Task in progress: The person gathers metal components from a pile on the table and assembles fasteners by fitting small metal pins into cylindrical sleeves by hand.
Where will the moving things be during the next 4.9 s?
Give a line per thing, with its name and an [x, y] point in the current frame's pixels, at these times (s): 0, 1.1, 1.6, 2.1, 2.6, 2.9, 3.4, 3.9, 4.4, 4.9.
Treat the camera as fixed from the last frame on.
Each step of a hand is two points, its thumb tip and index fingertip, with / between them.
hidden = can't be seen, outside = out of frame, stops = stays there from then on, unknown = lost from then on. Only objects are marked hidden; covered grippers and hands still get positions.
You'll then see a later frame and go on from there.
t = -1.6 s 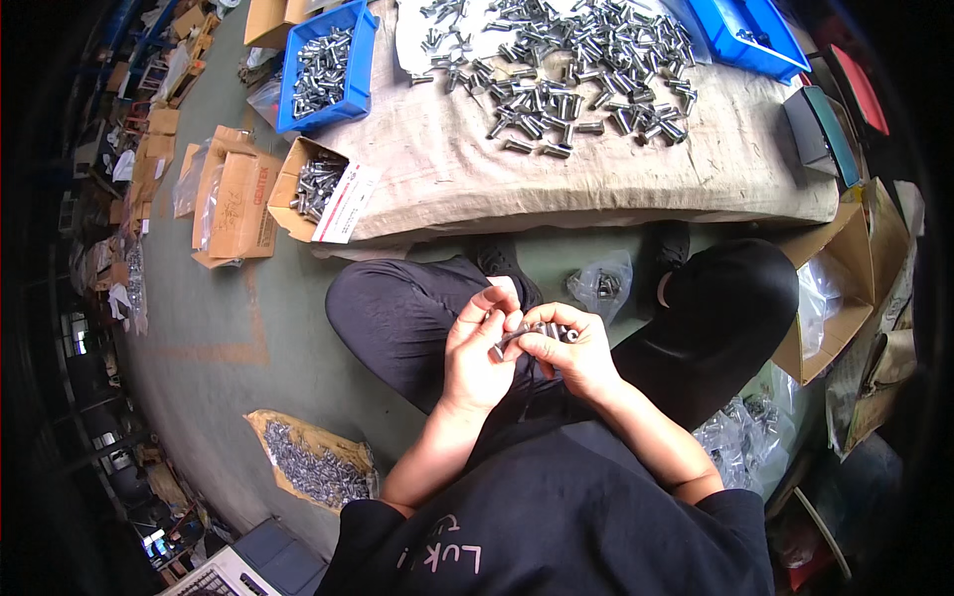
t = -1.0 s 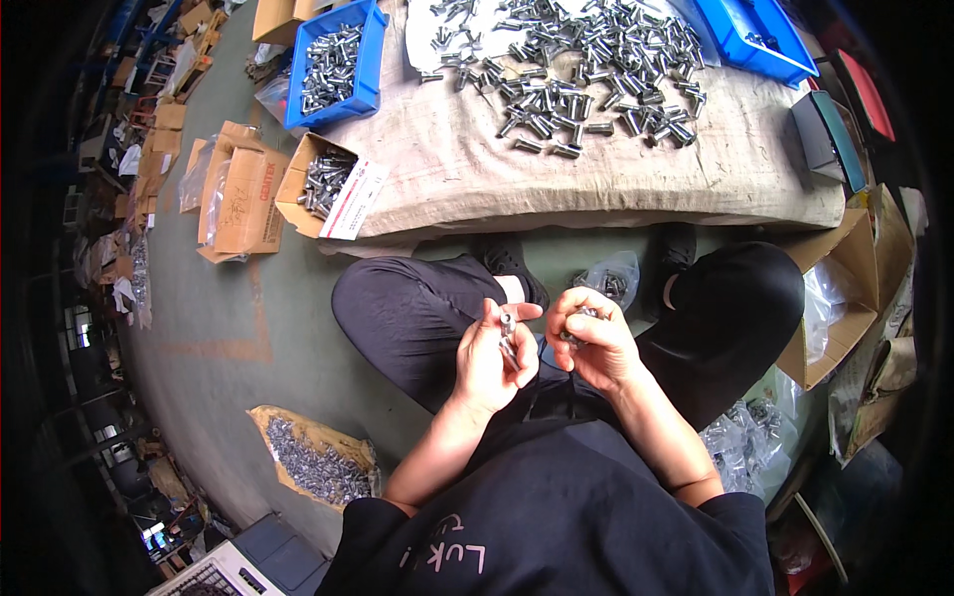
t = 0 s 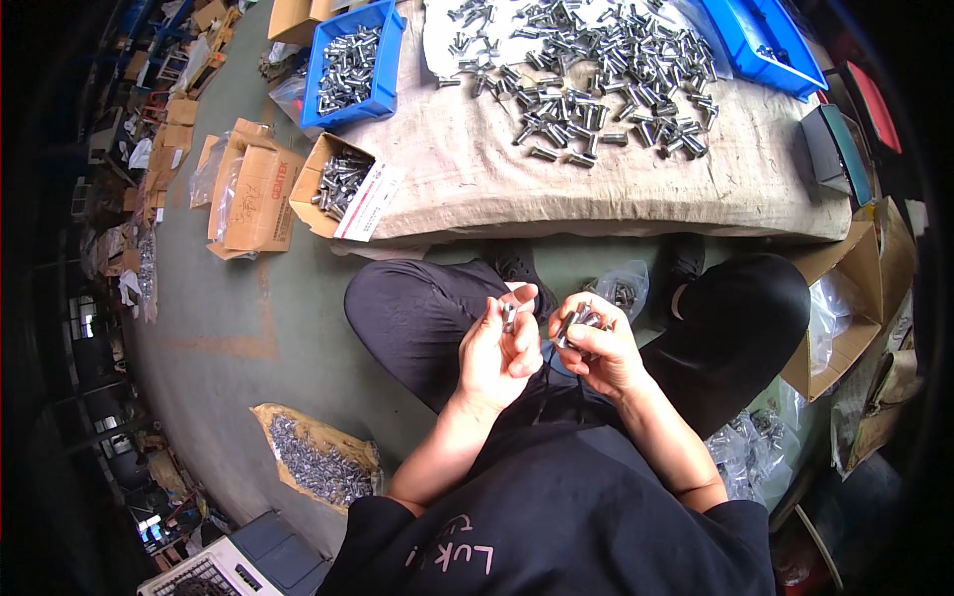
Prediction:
handful of metal sleeve fasteners: [543, 323] [526, 346] [511, 324] [511, 334] [512, 333] [512, 333] [506, 334] [509, 333] [513, 334] [515, 341]
left hand: [483, 297]/[530, 287] [522, 295]/[536, 320] [525, 324]/[531, 307] [531, 337]/[527, 305] [523, 335]/[530, 303] [523, 335]/[529, 303] [516, 325]/[522, 301] [513, 327]/[518, 301] [521, 332]/[524, 307] [502, 315]/[524, 298]
right hand: [574, 329]/[567, 312] [588, 294]/[581, 281] [559, 330]/[561, 304] [559, 335]/[552, 311] [554, 340]/[551, 312] [554, 335]/[550, 308] [542, 332]/[533, 334] [544, 336]/[542, 318] [547, 339]/[544, 314] [519, 363]/[532, 346]

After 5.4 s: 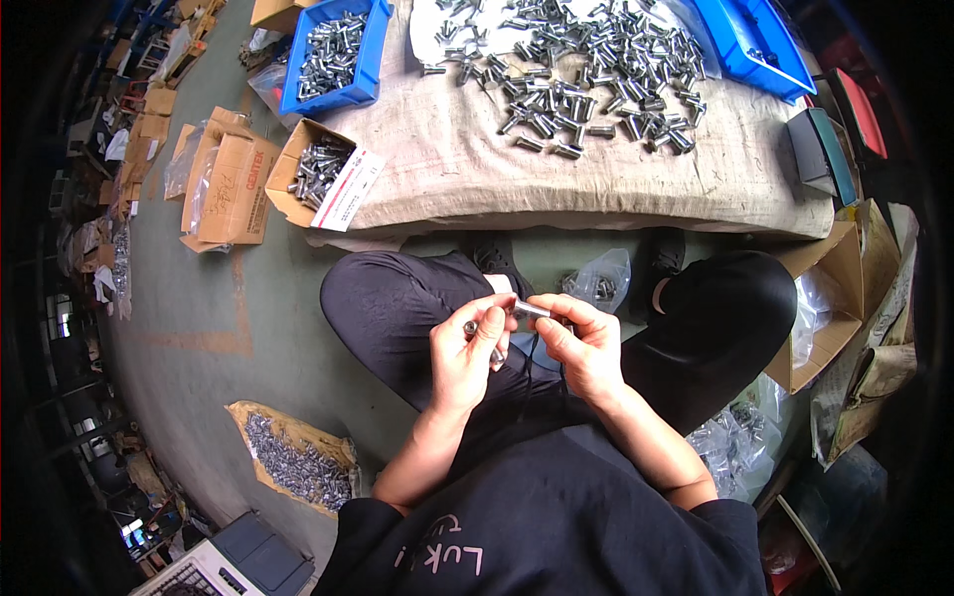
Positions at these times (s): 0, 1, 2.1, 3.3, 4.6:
handful of metal sleeve fasteners: [507, 323] [515, 325] [516, 313] [528, 320] [530, 320]
left hand: [496, 307]/[509, 296] [517, 330]/[519, 296] [509, 319]/[505, 293] [523, 313]/[531, 286] [510, 324]/[513, 302]
right hand: [539, 323]/[531, 299] [556, 318]/[544, 306] [535, 319]/[528, 302] [531, 324]/[532, 324] [542, 327]/[538, 307]

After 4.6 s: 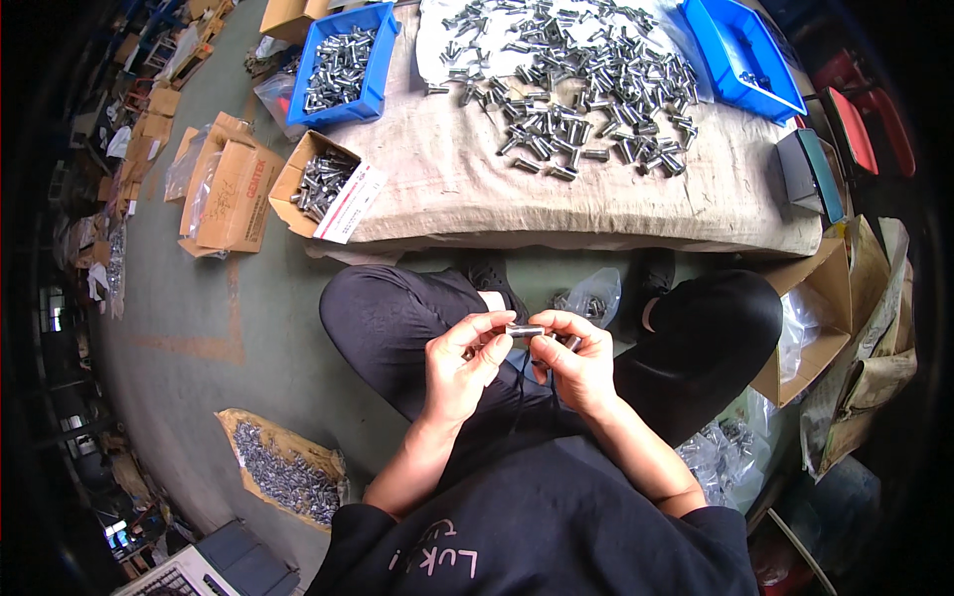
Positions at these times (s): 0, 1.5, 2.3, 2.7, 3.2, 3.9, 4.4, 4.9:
handful of metal sleeve fasteners: [525, 334] [533, 341] [536, 337] [541, 341] [535, 354] [541, 333] [543, 336] [600, 320]
left hand: [505, 337]/[509, 316] [490, 321]/[497, 301] [507, 335]/[505, 320] [521, 348]/[512, 321] [497, 365]/[491, 275] [512, 332]/[513, 315] [508, 335]/[507, 316] [526, 315]/[522, 296]
right hand: [536, 341]/[532, 322] [515, 349]/[514, 332] [532, 342]/[527, 321] [547, 330]/[535, 322] [502, 361]/[498, 342] [539, 330]/[530, 318] [536, 335]/[530, 321] [621, 296]/[605, 295]

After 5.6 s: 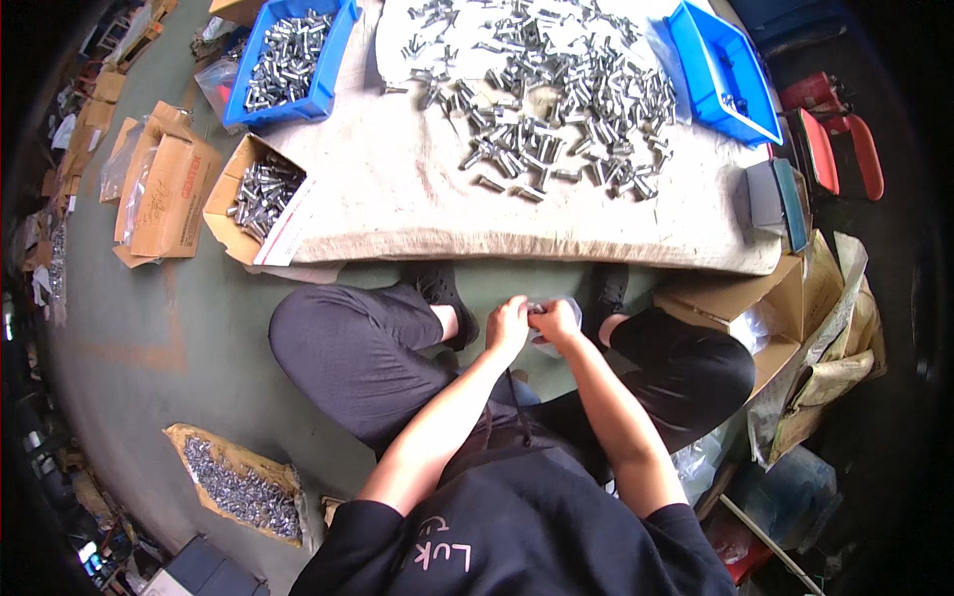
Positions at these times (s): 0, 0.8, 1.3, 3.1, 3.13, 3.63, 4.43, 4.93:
pile of metal sleeve fasteners: [560, 104] [560, 104] [560, 104] [545, 122] [548, 123] [551, 115] [560, 123] [559, 128]
left hand: [528, 306]/[526, 297] [522, 308]/[519, 299] [412, 102]/[406, 90] outside outside [531, 56]/[535, 49] [538, 81]/[541, 63] [433, 55]/[424, 35]
right hand: [528, 312]/[530, 316] [530, 345]/[530, 326] [563, 320]/[554, 290] [560, 14]/[555, 4] [559, 2]/outside [560, 45]/[545, 35] [550, 78]/[549, 59] [619, 42]/[617, 25]

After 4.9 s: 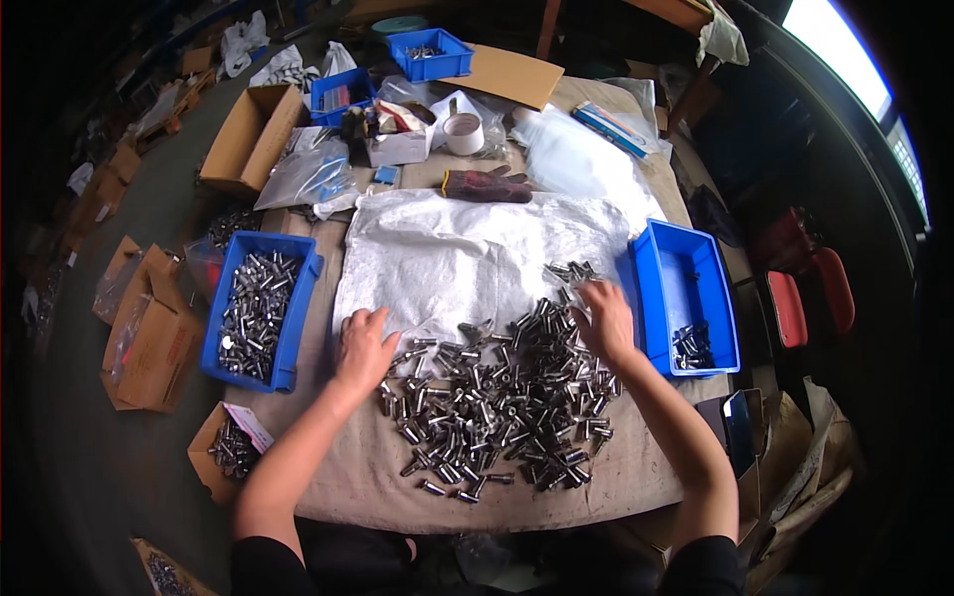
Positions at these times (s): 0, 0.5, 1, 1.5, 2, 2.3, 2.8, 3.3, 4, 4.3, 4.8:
pile of metal sleeve fasteners: [510, 399] [516, 403] [510, 394] [520, 397] [503, 390] [519, 387] [516, 379] stops
handful of metal sleeve fasteners: hidden hidden hidden hidden hidden hidden hidden [484, 389] [471, 364] [472, 368] [468, 383]
left hand: [391, 334]/[383, 310] [390, 337]/[396, 321] [486, 399]/[500, 380] [508, 357]/[508, 323] [500, 397]/[506, 375] [500, 461]/[510, 410] [500, 420]/[490, 389] [496, 405]/[490, 391] [451, 347]/[470, 348] [452, 345]/[472, 352] [448, 359]/[468, 363]
right hand: [577, 308]/[577, 287] [594, 305]/[594, 294] [585, 289]/[575, 272] [573, 325]/[581, 301] [523, 401]/[525, 374] [536, 448]/[529, 420] [564, 488]/[569, 470] [540, 490]/[537, 479] [528, 485]/[526, 472] [527, 486]/[523, 474] [523, 489]/[519, 477]

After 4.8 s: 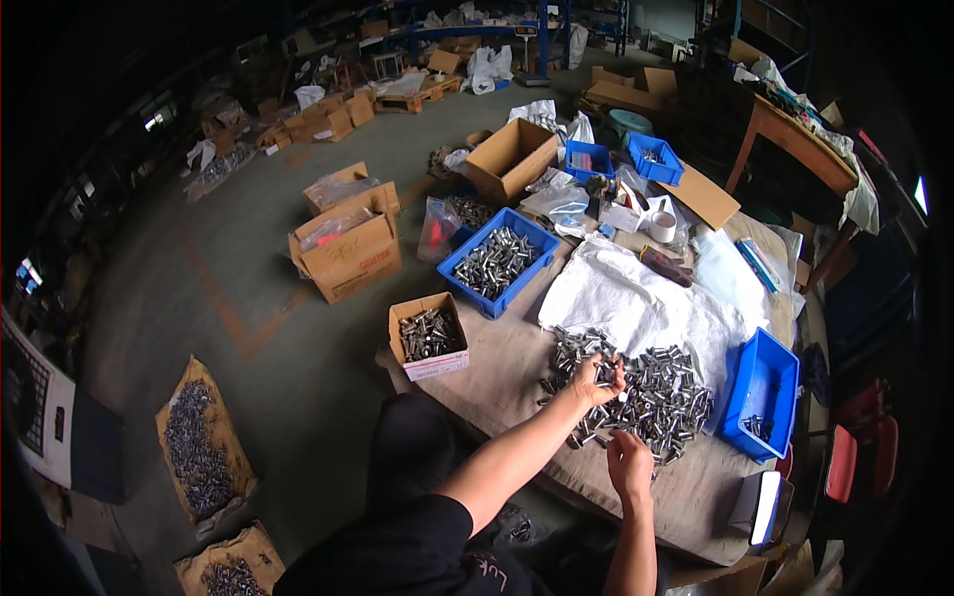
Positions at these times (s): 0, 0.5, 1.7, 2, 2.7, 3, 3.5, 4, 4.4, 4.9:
handful of metal sleeve fasteners: [605, 371] [521, 487] [466, 511] [466, 513] [453, 526] [454, 529] [437, 560] [425, 543] [443, 544] [467, 548]
single metal sleeve fastener: hidden [547, 469] [494, 514] [500, 516] [498, 528] [501, 531] [504, 538] [554, 525] hidden hidden
left hand: [599, 351]/[614, 354] [535, 466]/[545, 475] [472, 487]/[480, 502] [476, 514]/[478, 509] [465, 516]/[479, 516] [466, 523]/[485, 519] [453, 550]/[465, 561] [446, 523]/[444, 543] [465, 535]/[461, 550] [493, 535]/[490, 547]
right hand: [614, 445]/[615, 435] [554, 472]/[552, 458] [489, 521]/[493, 509] [495, 522]/[497, 510] [486, 530]/[484, 527] [479, 531]/[483, 524] [493, 539]/[491, 532] [544, 522]/[541, 517] [484, 520]/[483, 522] [488, 527]/[489, 530]

